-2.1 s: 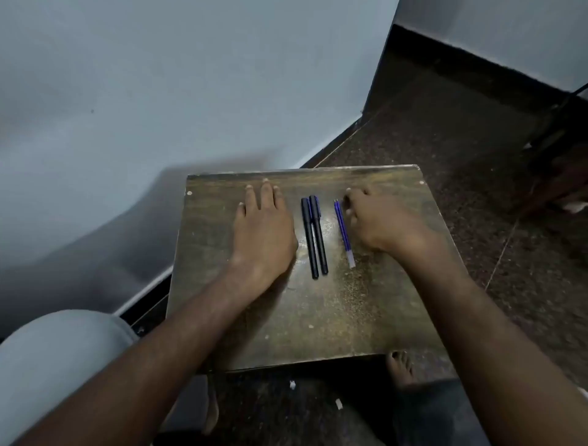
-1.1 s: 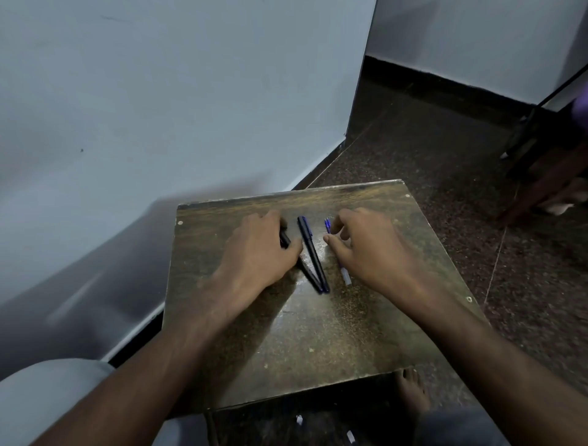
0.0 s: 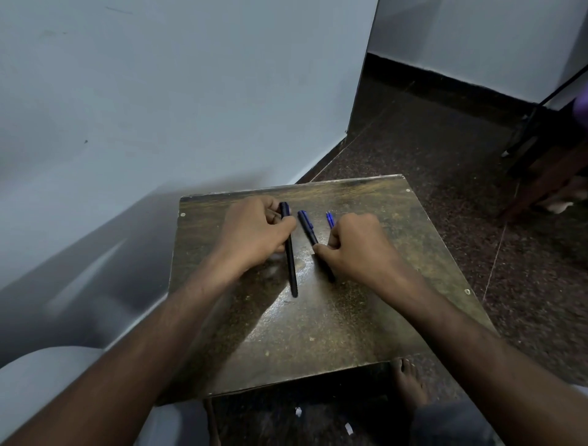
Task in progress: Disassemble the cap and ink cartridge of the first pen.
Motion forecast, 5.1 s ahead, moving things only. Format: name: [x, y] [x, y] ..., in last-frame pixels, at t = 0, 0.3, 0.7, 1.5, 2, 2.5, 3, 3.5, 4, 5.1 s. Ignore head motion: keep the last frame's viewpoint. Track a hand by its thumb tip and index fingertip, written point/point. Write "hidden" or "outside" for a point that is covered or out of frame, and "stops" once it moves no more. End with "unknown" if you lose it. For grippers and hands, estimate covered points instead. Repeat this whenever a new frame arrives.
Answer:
black pen barrel: [291, 262] [317, 247] [320, 254] [328, 268] [305, 254] [314, 255] [316, 256] [315, 256] [327, 258] [335, 263]
black pen cap: [286, 214] [296, 204] [309, 204] [282, 230] [279, 237] stops
blue and black pen tip section: hidden hidden hidden [305, 221] [301, 210] [304, 212] [301, 210] [303, 213] [308, 206] [313, 265]
left hand: [290, 219]/[292, 218] [301, 205]/[304, 210] [312, 206]/[319, 214] [294, 212]/[277, 214] [305, 192]/[318, 199] [306, 197]/[312, 197] [301, 194]/[310, 195] [304, 196]/[310, 199] [308, 200]/[314, 199] [298, 205]/[294, 218]
right hand: [316, 245]/[337, 261] [316, 209]/[322, 238] [312, 212]/[297, 227] [314, 241]/[300, 242] [300, 231]/[285, 239] [310, 228]/[300, 235] [302, 232]/[305, 237] [307, 231]/[296, 235] [307, 239]/[317, 234] [312, 244]/[316, 234]

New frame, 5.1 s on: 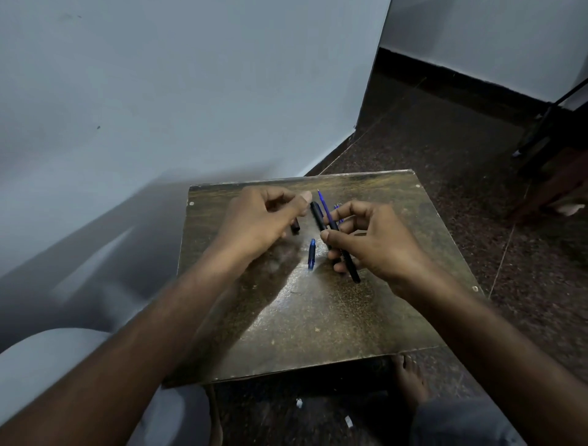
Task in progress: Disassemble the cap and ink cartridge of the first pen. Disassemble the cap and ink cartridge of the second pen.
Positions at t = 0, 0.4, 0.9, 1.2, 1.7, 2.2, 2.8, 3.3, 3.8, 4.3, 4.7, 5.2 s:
black pen barrel: [345, 255] [340, 270] [375, 223] [379, 227] [382, 223] [383, 232] [378, 232] [360, 231] [350, 221] [343, 222] [340, 218] [347, 216]
blue and black pen tip section: [311, 254] [311, 254] [311, 254] [311, 254] [311, 254] [311, 254] [311, 254] [311, 254] [311, 254] [311, 254] [311, 254] [325, 257]
blue ink refill: [326, 210] [287, 199] [266, 253] [281, 257] stops
blue ink refill: [346, 237] [346, 237] [346, 237] [346, 237] [346, 237] [348, 226] [341, 200] [330, 206] [307, 176] [303, 156] [327, 170] [340, 171]
left hand: [310, 195]/[306, 208] [281, 177]/[279, 179] [276, 223]/[264, 229] [290, 200]/[281, 205] [345, 210]/[336, 212] [353, 223]/[334, 226] [343, 193]/[316, 201] [329, 197]/[326, 215] [310, 170]/[309, 173] [300, 151]/[301, 153] [332, 177]/[330, 181] [324, 249]/[307, 248]
right hand: [322, 235]/[328, 226] [315, 255]/[320, 244] [354, 219]/[356, 225] [356, 234]/[368, 240] [370, 234]/[374, 242] [372, 242]/[385, 250] [366, 242]/[381, 253] [325, 227]/[328, 225] [346, 214]/[326, 216] [335, 215]/[332, 211] [334, 211]/[333, 206] [341, 209]/[342, 203]

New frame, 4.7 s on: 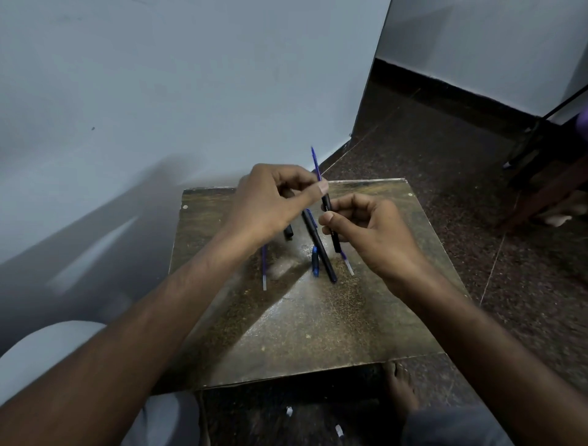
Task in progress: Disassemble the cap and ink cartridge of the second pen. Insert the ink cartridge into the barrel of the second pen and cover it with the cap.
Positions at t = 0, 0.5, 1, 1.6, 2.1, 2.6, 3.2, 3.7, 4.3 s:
black pen barrel: [332, 224] [340, 222] [337, 224] [330, 246] [328, 249] [338, 241] [341, 235] [340, 235] [332, 246]
blue and black pen tip section: [315, 261] [316, 262] [303, 253] [296, 181] [293, 176] [315, 194] [321, 194] [322, 195] [314, 205]
blue ink refill: [320, 177] [333, 177] [331, 178] [315, 205] [310, 207] hidden hidden hidden hidden
left hand: [324, 184]/[322, 187] [317, 255]/[300, 254] [314, 260]/[288, 267] [295, 175]/[295, 175] [290, 167]/[288, 168] [317, 189]/[313, 190] [318, 188]/[319, 187] [320, 189]/[322, 187] [312, 201]/[314, 198]
right hand: [326, 216]/[325, 212] [333, 215]/[335, 209] [333, 216]/[334, 211] [322, 242]/[322, 231] [319, 245]/[320, 235] [327, 225]/[322, 221] [331, 212]/[321, 220] [335, 210]/[323, 221] [323, 223]/[319, 232]

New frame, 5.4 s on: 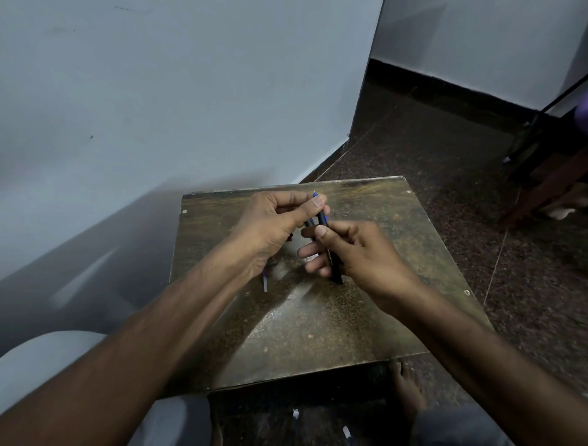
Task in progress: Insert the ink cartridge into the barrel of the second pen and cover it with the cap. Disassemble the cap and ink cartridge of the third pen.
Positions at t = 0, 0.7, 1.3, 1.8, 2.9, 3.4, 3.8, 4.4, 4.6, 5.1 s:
black pen barrel: [333, 257] [353, 241] [337, 263] [330, 255] [286, 261] [292, 267] stops
black pen cap: hidden [282, 217] [290, 179] [309, 201] [283, 217] [288, 233] stops
blue and black pen tip section: [320, 210] [335, 196] [308, 222] hidden hidden hidden hidden hidden hidden hidden
black pen barrel: [322, 258] [322, 258] [322, 258] [322, 258] [322, 258] [315, 248] [320, 242] [326, 213] [336, 222] [366, 236]
black pen cap: [306, 222] [306, 222] [306, 222] [306, 222] [306, 222] [302, 223] [304, 191] [315, 194] [316, 196] [307, 220]
left hand: [321, 200]/[323, 205] [298, 219]/[276, 216] [289, 172]/[285, 164] [314, 198]/[302, 189] [294, 219]/[282, 206] [293, 216]/[282, 209] [306, 188]/[303, 192] [317, 193]/[318, 196] [317, 193]/[315, 196] [313, 210]/[305, 203]
right hand: [321, 228]/[306, 234] [338, 213]/[323, 225] [316, 236]/[311, 231] [315, 232]/[316, 232] [317, 233]/[323, 233] [318, 255]/[323, 256] [314, 234]/[319, 234] [325, 205]/[317, 230] [318, 208]/[320, 234] [337, 231]/[352, 245]

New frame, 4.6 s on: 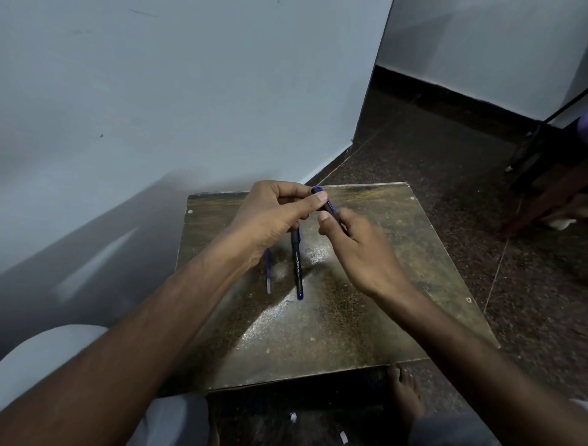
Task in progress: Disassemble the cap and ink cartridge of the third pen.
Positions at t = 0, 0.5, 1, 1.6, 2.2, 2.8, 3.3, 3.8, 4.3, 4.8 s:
black pen barrel: [342, 226] [371, 241] [368, 251] [347, 245] [344, 251] [343, 256] [345, 257] [368, 265] [365, 259] [348, 271]
black pen cap: [322, 200] [312, 223] [309, 232] stops
blue and black pen tip section: hidden [356, 226] [346, 207] [341, 194] [337, 206] [335, 205] [334, 205] [309, 208] [314, 259] [311, 259]
blue ink refill: hidden hidden hidden hidden hidden hidden hidden [349, 223] [347, 216] [331, 215]
left hand: [323, 196]/[321, 199] [318, 213]/[310, 206] [324, 192]/[331, 204] [332, 186]/[351, 188] [346, 187]/[355, 195] [338, 200]/[339, 199] [340, 202]/[337, 198] [320, 205]/[305, 209] [329, 232]/[315, 240] [322, 195]/[318, 205]
right hand: [323, 212]/[324, 237] [341, 235]/[356, 250] [358, 226]/[339, 235] [342, 221]/[326, 226] [326, 232]/[336, 230] [323, 237]/[337, 234] [323, 238]/[336, 229] [340, 248]/[346, 239] [339, 242]/[347, 233] [321, 258]/[331, 246]

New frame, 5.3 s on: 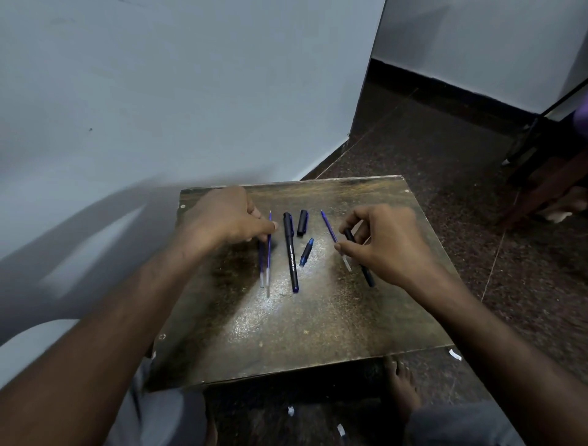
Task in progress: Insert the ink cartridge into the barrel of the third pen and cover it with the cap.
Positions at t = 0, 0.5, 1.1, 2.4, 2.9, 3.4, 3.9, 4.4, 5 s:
black pen barrel: [360, 258] [356, 237] hidden [338, 220] [333, 225] [344, 223] [347, 223] [340, 232] [337, 237]
blue and black pen tip section: [306, 252] [306, 252] [306, 252] [306, 252] [306, 252] [306, 252] [314, 246] [304, 182] [302, 182]
blue ink refill: [336, 241] [336, 241] [336, 241] [292, 166] [299, 173] [337, 180] [338, 179] [322, 199] [316, 206]
left hand: [277, 223]/[262, 237] [273, 225]/[253, 243] [250, 216]/[231, 239] [283, 155]/[283, 162] [291, 160]/[289, 166] [307, 210]/[307, 205] [320, 244]/[307, 233] [296, 169]/[299, 173] [293, 168]/[297, 172]
right hand: [334, 245]/[342, 236] [351, 238]/[351, 250] [337, 249]/[351, 262] [324, 221]/[324, 233] [319, 223]/[317, 236] [332, 212]/[323, 228] [333, 209]/[324, 224] [322, 230]/[326, 248] [320, 237]/[325, 254]

